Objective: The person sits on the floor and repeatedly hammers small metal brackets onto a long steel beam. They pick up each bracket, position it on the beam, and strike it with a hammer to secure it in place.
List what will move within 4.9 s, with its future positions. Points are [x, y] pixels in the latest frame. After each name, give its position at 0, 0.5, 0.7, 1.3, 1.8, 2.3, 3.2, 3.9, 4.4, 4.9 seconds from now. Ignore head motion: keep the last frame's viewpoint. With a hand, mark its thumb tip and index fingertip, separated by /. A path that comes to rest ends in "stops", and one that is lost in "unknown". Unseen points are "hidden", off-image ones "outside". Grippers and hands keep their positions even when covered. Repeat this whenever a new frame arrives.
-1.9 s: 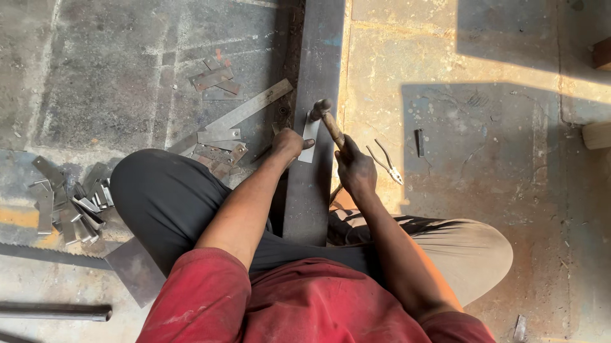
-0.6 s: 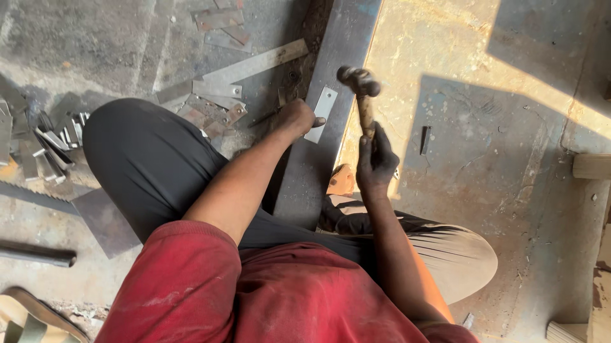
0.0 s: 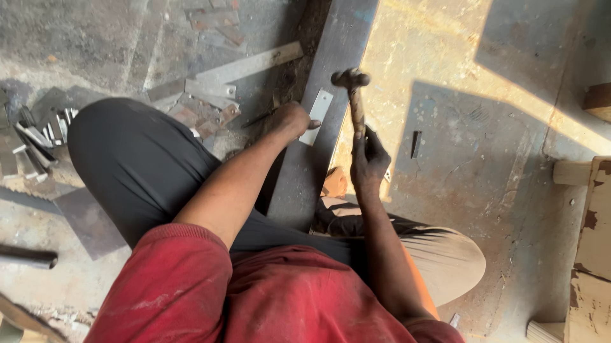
ball-peen hammer: [357, 111] [346, 117] [361, 100] [345, 124] [334, 132] [331, 125] [326, 125] [324, 127] [324, 127] [342, 125]
flat metal bracket with hole: [316, 117] [318, 122] [320, 116] [322, 126] [231, 121] [230, 50] stops
flat metal bracket with hole: hidden hidden hidden hidden hidden [208, 92] [188, 15] outside [77, 39] [299, 109]
left hand: [319, 125]/[299, 120] [322, 126]/[300, 122] [321, 127]/[302, 125] [323, 131]/[305, 127] [234, 119]/[236, 126] [215, 101]/[216, 88] [186, 16]/[186, 7] [8, 44]/[1, 37] [64, 31]/[41, 23] [297, 112]/[288, 104]
right hand: [357, 134]/[362, 127] [351, 134]/[360, 129] [358, 130]/[365, 123] [342, 134]/[337, 137] [316, 135]/[322, 137] [314, 130]/[321, 133] [311, 130]/[313, 137] [309, 134]/[316, 138] [313, 138]/[316, 140] [342, 139]/[336, 139]

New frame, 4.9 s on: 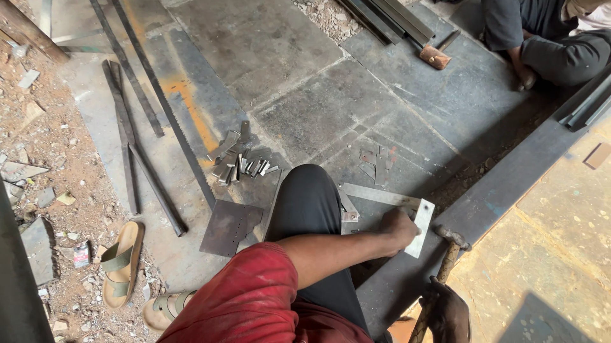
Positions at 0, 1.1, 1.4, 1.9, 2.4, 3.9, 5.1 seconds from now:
ball-peen hammer: [444, 270] [557, 335] [477, 287] [469, 291] [470, 288] [450, 274] [458, 279]
flat metal bracket with hole: [420, 228] [413, 277] [409, 283] [409, 285] [416, 285] [393, 268] [385, 161]
left hand: [418, 229]/[414, 220] [422, 271]/[406, 255] [422, 275]/[408, 259] [423, 273]/[410, 259] [422, 274]/[411, 263] [401, 260]/[396, 254] [344, 184]/[340, 174]
right hand: [438, 281]/[431, 278] [505, 325]/[529, 320] [469, 301]/[490, 299] [463, 306]/[484, 303] [461, 306]/[482, 305] [441, 269]/[437, 279] [444, 270]/[435, 278]

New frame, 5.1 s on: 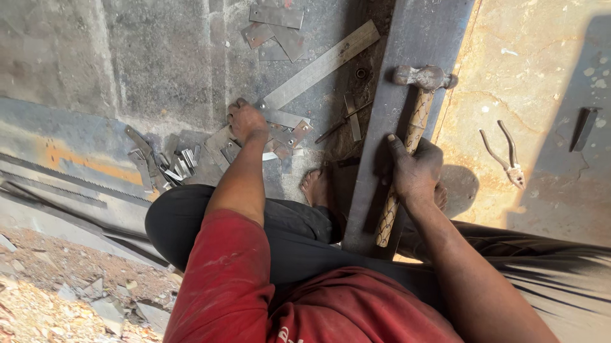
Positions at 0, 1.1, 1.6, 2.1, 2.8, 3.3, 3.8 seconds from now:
ball-peen hammer: [414, 129] [414, 121] [440, 143] [447, 134] [416, 116] [428, 103] [405, 118]
flat metal bracket with hole: hidden [378, 117] [382, 108] [385, 105] [386, 108] [386, 104] [384, 115]
left hand: [255, 112]/[241, 107] [379, 123]/[338, 97] [383, 120]/[359, 112] [386, 118]/[358, 108] [386, 115]/[363, 110] [387, 119]/[363, 113] [384, 123]/[358, 114]
right hand: [392, 137]/[392, 150] [403, 147]/[416, 143] [425, 155]/[436, 144] [427, 145]/[440, 132] [420, 144]/[430, 143] [428, 144]/[439, 138] [423, 142]/[430, 137]

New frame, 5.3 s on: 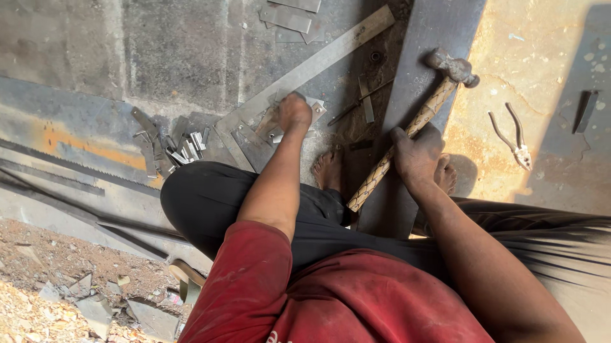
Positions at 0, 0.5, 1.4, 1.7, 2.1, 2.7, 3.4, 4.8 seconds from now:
ball-peen hammer: [423, 116] [422, 113] [481, 116] [474, 143] [466, 108] [442, 125] [397, 116] [409, 107]
flat metal bracket with hole: [311, 106] [299, 80] [374, 93] [377, 92] [384, 100] [383, 100] [378, 102] [286, 29]
left hand: [299, 101]/[302, 100] [307, 85]/[298, 82] [378, 97]/[355, 77] [379, 98]/[362, 95] [385, 106]/[364, 101] [384, 104]/[363, 99] [379, 106]/[360, 102] [289, 100]/[292, 93]
right hand: [396, 130]/[407, 133] [397, 130]/[409, 133] [470, 150]/[458, 133] [441, 164]/[442, 139] [454, 162]/[466, 125] [431, 156]/[443, 122] [401, 141]/[413, 122] [386, 114]/[397, 118]

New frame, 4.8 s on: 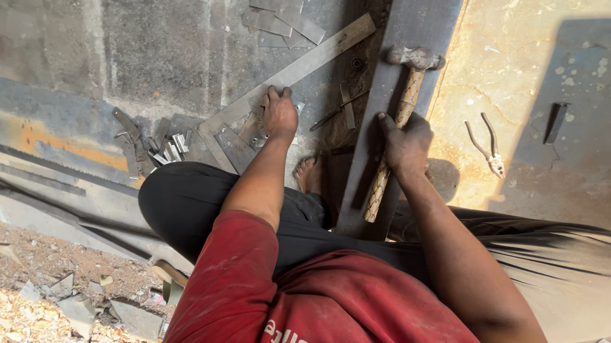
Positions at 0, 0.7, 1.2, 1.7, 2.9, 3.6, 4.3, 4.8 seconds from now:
ball-peen hammer: [404, 110] [391, 113] [410, 118] [387, 121] [421, 102] [413, 107] [397, 131] [396, 134]
flat metal bracket with hole: hidden [360, 79] [374, 96] [373, 99] [377, 91] [374, 98] [315, 118] [265, 36]
left hand: [285, 98]/[288, 91] [367, 92]/[344, 79] [370, 108]/[346, 83] [373, 109]/[346, 97] [377, 103]/[351, 93] [376, 110]/[362, 103] [307, 112]/[305, 112] [262, 106]/[267, 106]
right hand: [382, 116]/[392, 120] [376, 113]/[377, 122] [400, 134]/[411, 125] [409, 140]/[415, 132] [420, 139]/[430, 134] [420, 136]/[425, 134] [376, 135]/[392, 143] [377, 138]/[388, 148]

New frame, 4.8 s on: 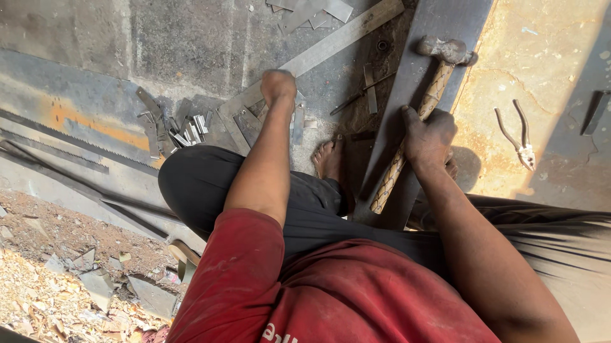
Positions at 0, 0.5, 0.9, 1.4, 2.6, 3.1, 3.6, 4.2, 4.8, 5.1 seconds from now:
ball-peen hammer: [428, 103] [417, 98] [409, 97] [375, 129] stops
flat metal bracket with hole: hidden hidden [294, 81] [383, 33] [348, 84] [319, 138] [308, 155] [345, 109] [385, 87] [287, 189]
left hand: [286, 82]/[290, 83] [289, 102]/[287, 103] [301, 86]/[298, 79] [368, 32]/[368, 2] outside outside outside outside outside outside
right hand: [406, 108]/[417, 120] [399, 102]/[411, 113] [394, 95]/[405, 107] [413, 76]/[407, 72] [372, 120]/[387, 132] [352, 150]/[369, 158] [339, 163]/[353, 169] [374, 132]/[387, 142] [400, 120]/[420, 134] [327, 195]/[342, 193]

